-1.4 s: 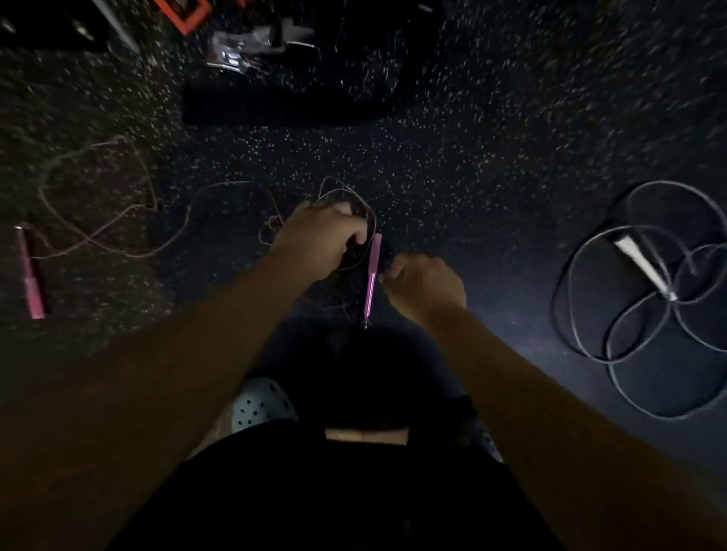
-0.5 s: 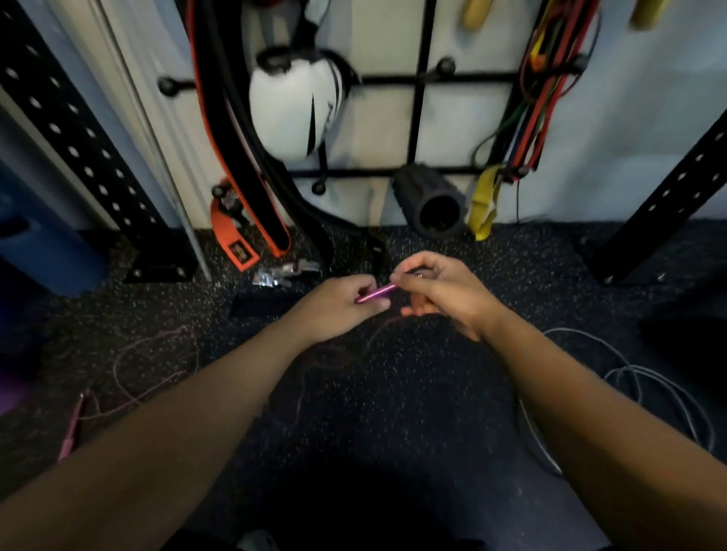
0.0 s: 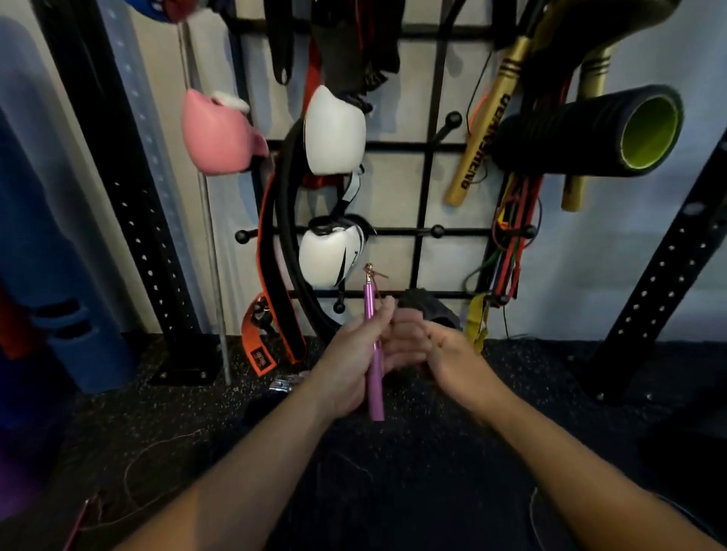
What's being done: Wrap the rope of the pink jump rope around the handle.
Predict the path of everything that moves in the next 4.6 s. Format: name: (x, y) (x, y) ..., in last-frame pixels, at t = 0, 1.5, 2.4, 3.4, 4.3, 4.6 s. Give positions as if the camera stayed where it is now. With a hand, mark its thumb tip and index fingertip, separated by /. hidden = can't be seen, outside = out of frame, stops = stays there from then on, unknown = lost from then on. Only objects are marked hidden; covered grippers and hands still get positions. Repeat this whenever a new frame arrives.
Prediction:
pink jump rope: (374, 347) (376, 355) (369, 305) (370, 355) (366, 326) (365, 322)
left hand: (395, 300)/(419, 323) (419, 313)/(439, 328) (395, 280)/(407, 262) (413, 312)/(434, 322) (381, 261)/(408, 252) (392, 314)/(396, 335)
right hand: (410, 326)/(397, 346) (439, 290)/(426, 303) (399, 357)/(383, 368) (435, 291)/(427, 294) (398, 334)/(380, 343) (405, 332)/(396, 338)

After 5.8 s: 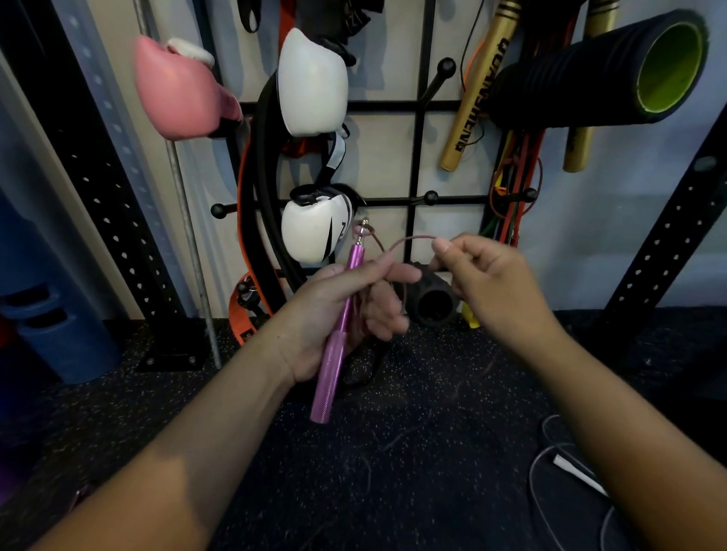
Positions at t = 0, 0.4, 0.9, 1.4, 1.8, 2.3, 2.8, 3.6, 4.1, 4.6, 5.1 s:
pink jump rope: (341, 327) (329, 291) (337, 325) (336, 324) (325, 303) (342, 310) (337, 326) (325, 285) (341, 320) (324, 329) (319, 330)
left hand: (392, 259)/(427, 281) (364, 245)/(387, 247) (401, 269)/(419, 299) (387, 254)/(412, 289) (379, 230)/(429, 228) (396, 271)/(399, 303) (396, 259)/(420, 287) (352, 210)/(374, 203) (403, 274)/(396, 313) (392, 276)/(396, 312) (387, 273)/(390, 306)
right hand: (440, 242)/(431, 267) (379, 326)/(358, 331) (426, 262)/(429, 269) (426, 247)/(416, 261) (423, 258)/(404, 281) (401, 295)/(407, 305) (427, 243)/(440, 275) (372, 330)/(354, 336) (399, 292)/(413, 290) (427, 263)/(439, 257) (414, 281)/(413, 275)

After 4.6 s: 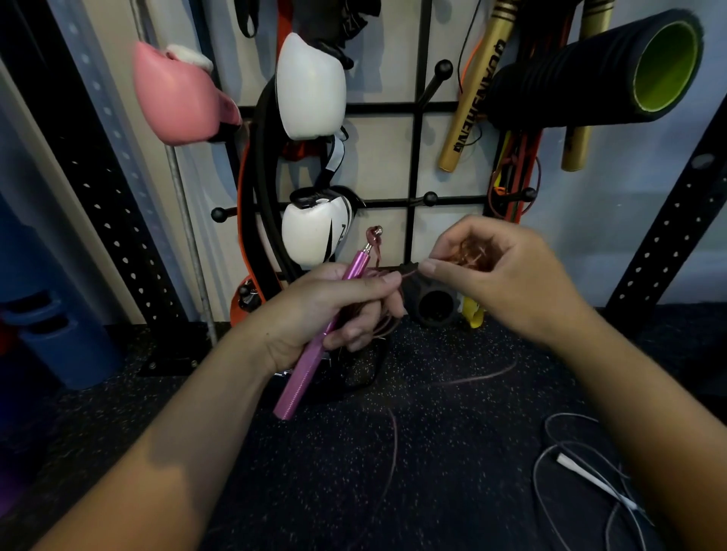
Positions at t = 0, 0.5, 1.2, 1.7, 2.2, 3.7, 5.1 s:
pink jump rope: (326, 332) (321, 332) (308, 286) (308, 289) (278, 274) (324, 311) (323, 351)
left hand: (393, 278)/(396, 314) (387, 275)/(390, 307) (319, 210)/(351, 199) (328, 215)/(366, 212) (293, 198)/(333, 194) (357, 245)/(391, 249) (396, 312)/(377, 345)
right hand: (427, 264)/(439, 258) (414, 282)/(413, 276) (389, 298)/(372, 274) (397, 300)/(376, 287) (402, 295)/(374, 280) (377, 308)/(367, 294) (406, 309)/(411, 305)

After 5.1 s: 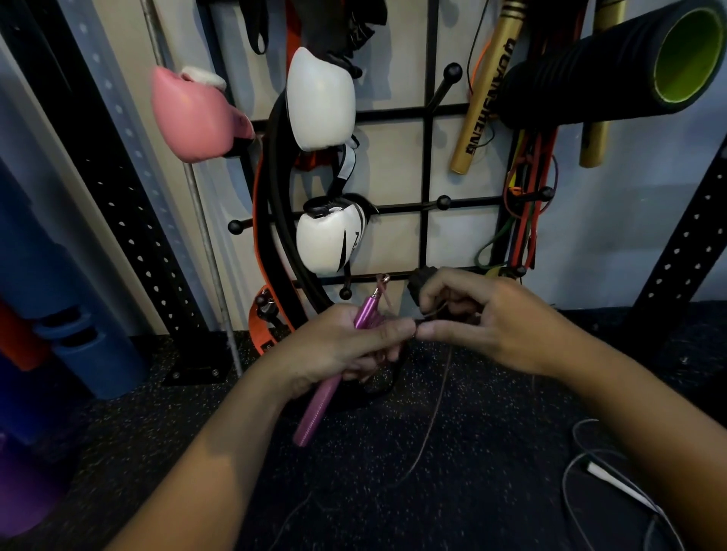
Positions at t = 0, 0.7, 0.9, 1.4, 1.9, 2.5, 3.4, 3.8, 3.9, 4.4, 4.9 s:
pink jump rope: (340, 364) (323, 355) (325, 358) (320, 354) (326, 350) (311, 297) (343, 347) (329, 349) (332, 355) (316, 336) (301, 323)
left hand: (413, 323)/(395, 356) (385, 297)/(376, 331) (391, 299)/(395, 335) (390, 294)/(381, 334) (388, 271)/(385, 309) (308, 216)/(344, 202) (412, 306)/(402, 345) (402, 315)/(401, 339) (405, 334)/(401, 349) (372, 257)/(358, 284) (348, 259)/(363, 280)
right hand: (423, 320)/(428, 315) (443, 298)/(436, 300) (423, 308)/(420, 318) (430, 280)/(432, 292) (420, 282)/(411, 277) (388, 345)/(353, 313) (433, 285)/(429, 279) (443, 284)/(425, 290) (442, 277)/(431, 282) (448, 260)/(426, 271) (430, 277)/(416, 287)

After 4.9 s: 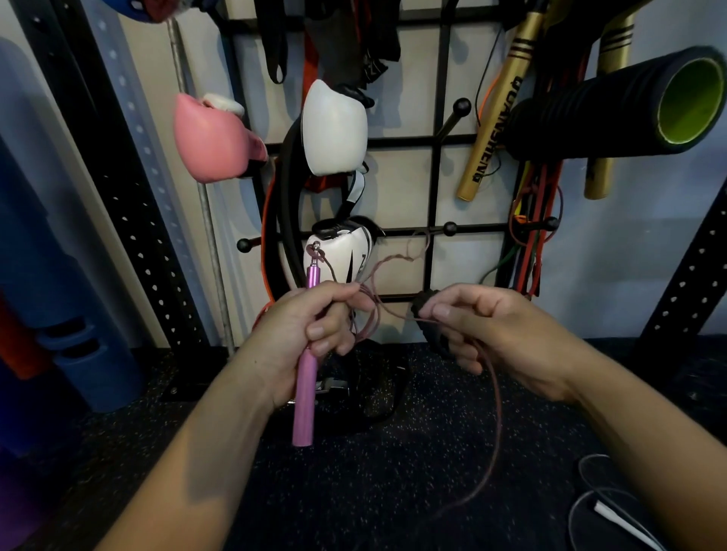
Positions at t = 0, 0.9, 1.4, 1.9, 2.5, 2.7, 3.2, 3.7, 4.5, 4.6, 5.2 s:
pink jump rope: (309, 350) (317, 356) (325, 367) (322, 368) (331, 377) (336, 377) (306, 370) (252, 356) (258, 315) (276, 324) (326, 358)
left hand: (358, 287)/(372, 311) (367, 298)/(382, 326) (381, 318)/(391, 351) (380, 318)/(389, 350) (390, 331)/(395, 362) (392, 328)/(398, 361) (359, 308)/(355, 330) (287, 288)/(272, 308) (288, 236)/(296, 243) (313, 244)/(329, 256) (378, 290)/(397, 311)
right hand: (438, 309)/(424, 317) (424, 301)/(423, 270) (396, 337)/(377, 329) (398, 334)/(398, 341) (419, 352)/(392, 323) (411, 330)/(395, 330) (429, 307)/(422, 304) (509, 282)/(505, 284) (472, 320)/(463, 340) (460, 322)/(446, 330) (436, 328)/(405, 279)

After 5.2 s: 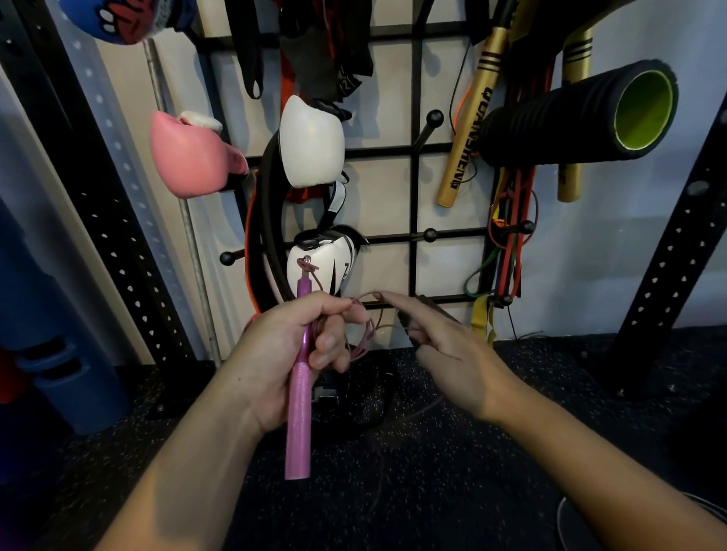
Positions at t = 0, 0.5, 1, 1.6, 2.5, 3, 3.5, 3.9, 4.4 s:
pink jump rope: (302, 369) (308, 386) (308, 351) (321, 391) (296, 358) (304, 334) (324, 292) (331, 328) (321, 305)
left hand: (350, 301)/(368, 321) (371, 319)/(374, 338) (323, 272)/(355, 267) (374, 331)/(375, 378) (334, 269)/(351, 301) (305, 236)/(334, 239) (343, 280)/(355, 299) (398, 273)/(398, 328) (362, 217)/(397, 257)
right hand: (410, 334)/(376, 288) (405, 328)/(394, 328) (374, 354)/(355, 361) (411, 311)/(399, 322) (431, 273)/(432, 299) (424, 283)/(416, 304) (381, 331)/(364, 336) (428, 227)/(420, 223) (435, 211)/(420, 213)

